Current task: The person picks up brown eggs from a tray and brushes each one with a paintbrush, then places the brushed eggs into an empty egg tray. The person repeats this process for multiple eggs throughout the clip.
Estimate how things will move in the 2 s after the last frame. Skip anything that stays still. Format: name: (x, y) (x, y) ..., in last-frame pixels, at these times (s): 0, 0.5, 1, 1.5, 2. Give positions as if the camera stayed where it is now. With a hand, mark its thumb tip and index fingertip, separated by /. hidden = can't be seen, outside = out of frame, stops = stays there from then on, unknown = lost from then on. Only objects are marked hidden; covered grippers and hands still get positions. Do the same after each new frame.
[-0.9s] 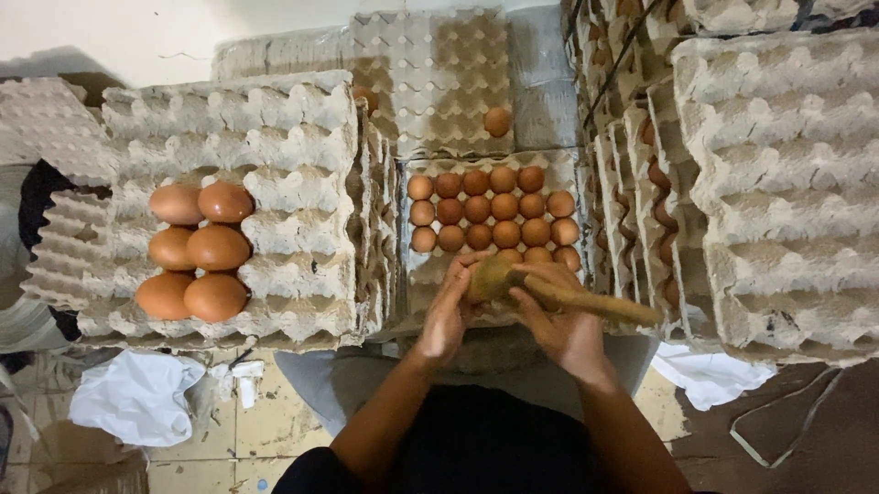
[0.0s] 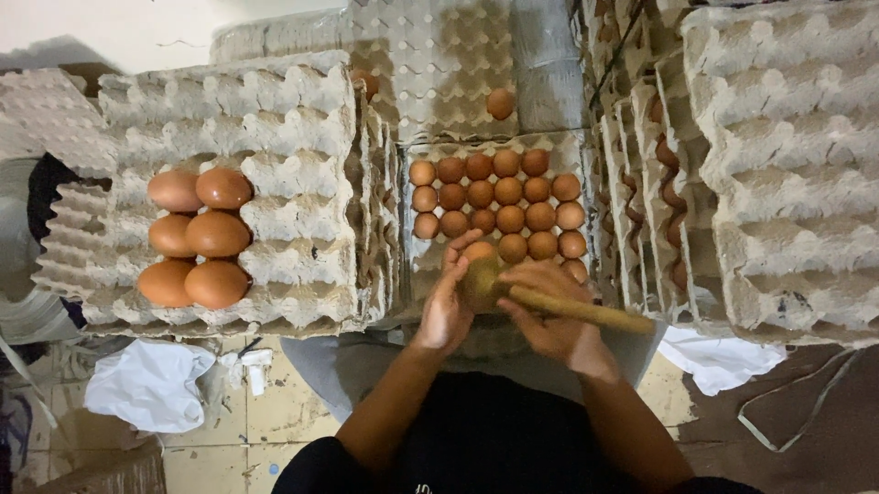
wooden-handled paintbrush: (556, 305) (552, 313) (599, 287) (568, 306) (576, 278)
left hand: (462, 260)/(476, 237) (463, 255)/(482, 232) (485, 279)/(487, 235) (488, 284)/(493, 253) (482, 286)/(490, 254)
right hand: (498, 294)/(505, 277) (497, 301)/(503, 280) (529, 276)/(538, 263) (502, 296)/(516, 290) (500, 275)/(527, 262)

